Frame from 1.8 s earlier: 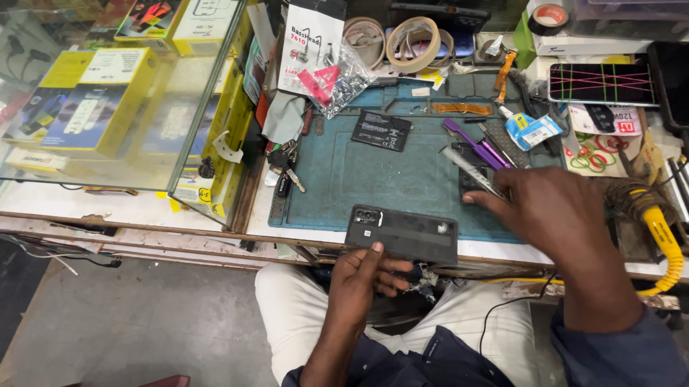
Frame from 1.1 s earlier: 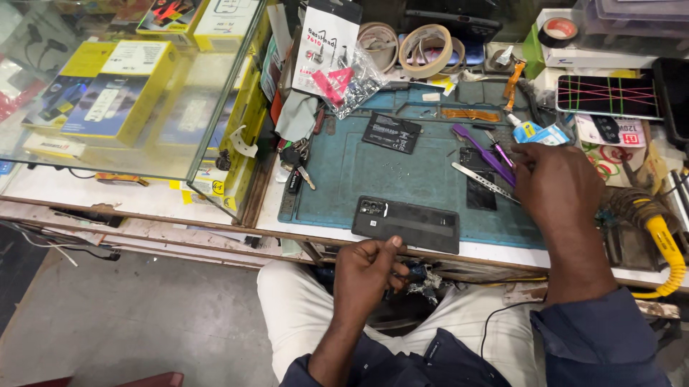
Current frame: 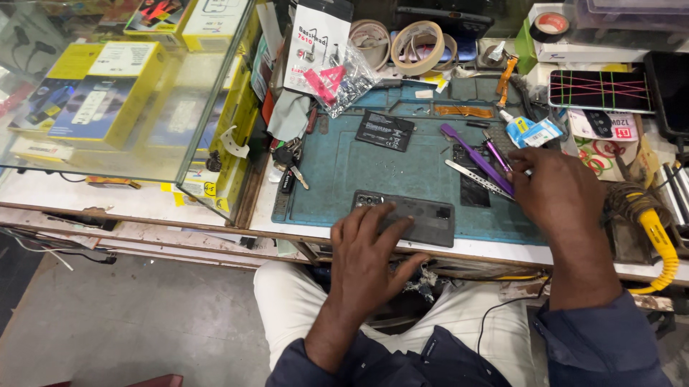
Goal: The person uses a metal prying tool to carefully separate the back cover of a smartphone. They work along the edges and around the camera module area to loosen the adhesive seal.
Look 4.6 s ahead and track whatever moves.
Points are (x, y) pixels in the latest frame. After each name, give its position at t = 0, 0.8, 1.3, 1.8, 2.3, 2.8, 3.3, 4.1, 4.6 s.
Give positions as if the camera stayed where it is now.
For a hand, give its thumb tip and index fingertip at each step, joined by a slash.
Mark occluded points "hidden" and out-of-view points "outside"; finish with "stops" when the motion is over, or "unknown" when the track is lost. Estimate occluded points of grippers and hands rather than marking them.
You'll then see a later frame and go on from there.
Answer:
thin metal prying blade tool: (504, 157) (511, 165) (526, 160) (458, 204) (451, 203) (451, 203) (458, 205) (457, 204) (451, 205)
right hand: (517, 177)/(514, 158) (517, 172)/(516, 161) (515, 150)/(513, 134) (464, 216)/(459, 204) (457, 215)/(452, 205) (457, 214)/(452, 205) (462, 214)/(456, 205) (462, 213)/(456, 204) (455, 213)/(451, 204)

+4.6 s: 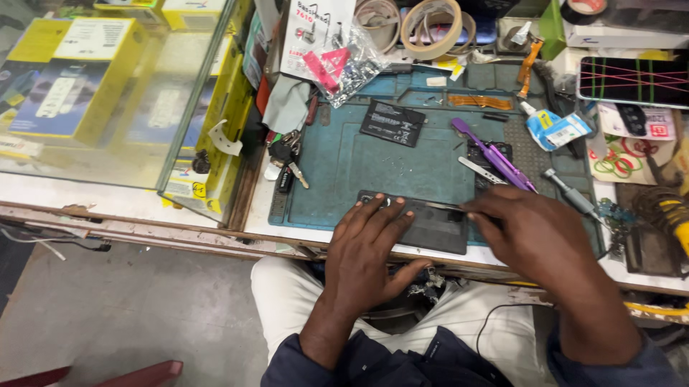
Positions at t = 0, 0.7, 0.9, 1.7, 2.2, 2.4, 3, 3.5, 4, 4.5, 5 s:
thin metal prying blade tool: (467, 211) (476, 218) (484, 221) (474, 217) (487, 229) (482, 221) (486, 220) (488, 218) (501, 231) (487, 217) (492, 230)
right hand: (470, 217)/(465, 207) (467, 219)/(464, 212) (478, 218)/(475, 210) (461, 218)/(456, 209) (465, 222)/(460, 210) (464, 220)/(458, 209) (457, 218)/(453, 209) (460, 215)/(457, 207) (460, 219)/(455, 207) (456, 218)/(454, 210) (461, 220)/(456, 206)

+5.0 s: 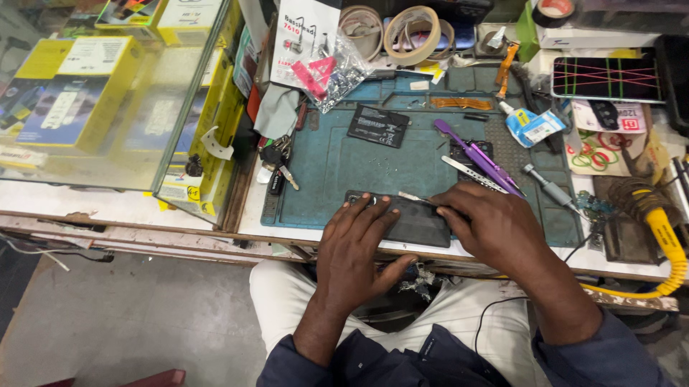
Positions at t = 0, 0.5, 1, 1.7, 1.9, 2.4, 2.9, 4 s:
black smartphone: (397, 218) (397, 218) (397, 218) (397, 218) (397, 218) (397, 218) (394, 229) (406, 288)
silver metal tweezers: (476, 176) (476, 176) (476, 176) (476, 176) (476, 176) (474, 175) (501, 231) (486, 296)
thin metal prying blade tool: (441, 206) (436, 203) (436, 200) (519, 147) (510, 154) (500, 172) stops
left hand: (415, 257)/(393, 213) (413, 255)/(393, 210) (414, 257)/(392, 212) (417, 259)/(395, 210) (415, 261)/(394, 211) (377, 249)/(354, 189) (378, 263)/(364, 187) (370, 308)/(396, 236)
right hand: (439, 215)/(434, 201) (435, 211)/(432, 205) (438, 212)/(433, 204) (526, 157)/(516, 140) (521, 154)/(514, 144) (495, 191)/(494, 175) (469, 214)/(480, 204) (433, 277)/(437, 265)

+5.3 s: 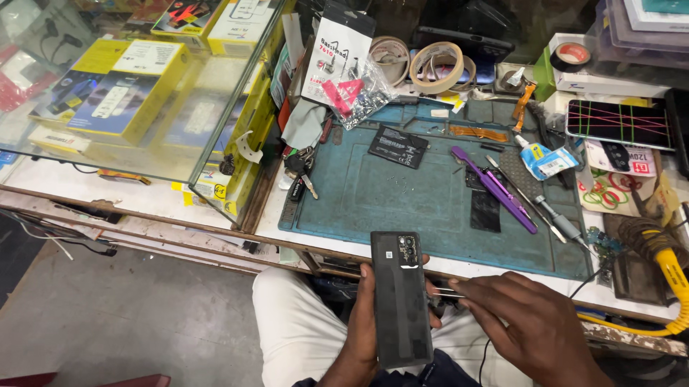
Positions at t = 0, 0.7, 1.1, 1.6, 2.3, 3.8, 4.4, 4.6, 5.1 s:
black smartphone: (401, 299) (409, 301) stops
left hand: (359, 264)/(423, 259) (370, 267)/(424, 260) (378, 266)/(425, 261) (376, 266)/(427, 265) (377, 266)/(433, 270) (379, 264)/(430, 283) (384, 265)/(433, 282) (382, 266)/(430, 283) (381, 265)/(430, 289)
right hand: (469, 306)/(461, 285) (462, 306)/(452, 280) (466, 306)/(459, 285) (464, 304)/(460, 289) (458, 308)/(455, 293) (458, 306)/(464, 295) (455, 304)/(464, 298) (456, 310)/(457, 296) (462, 317)/(458, 300)

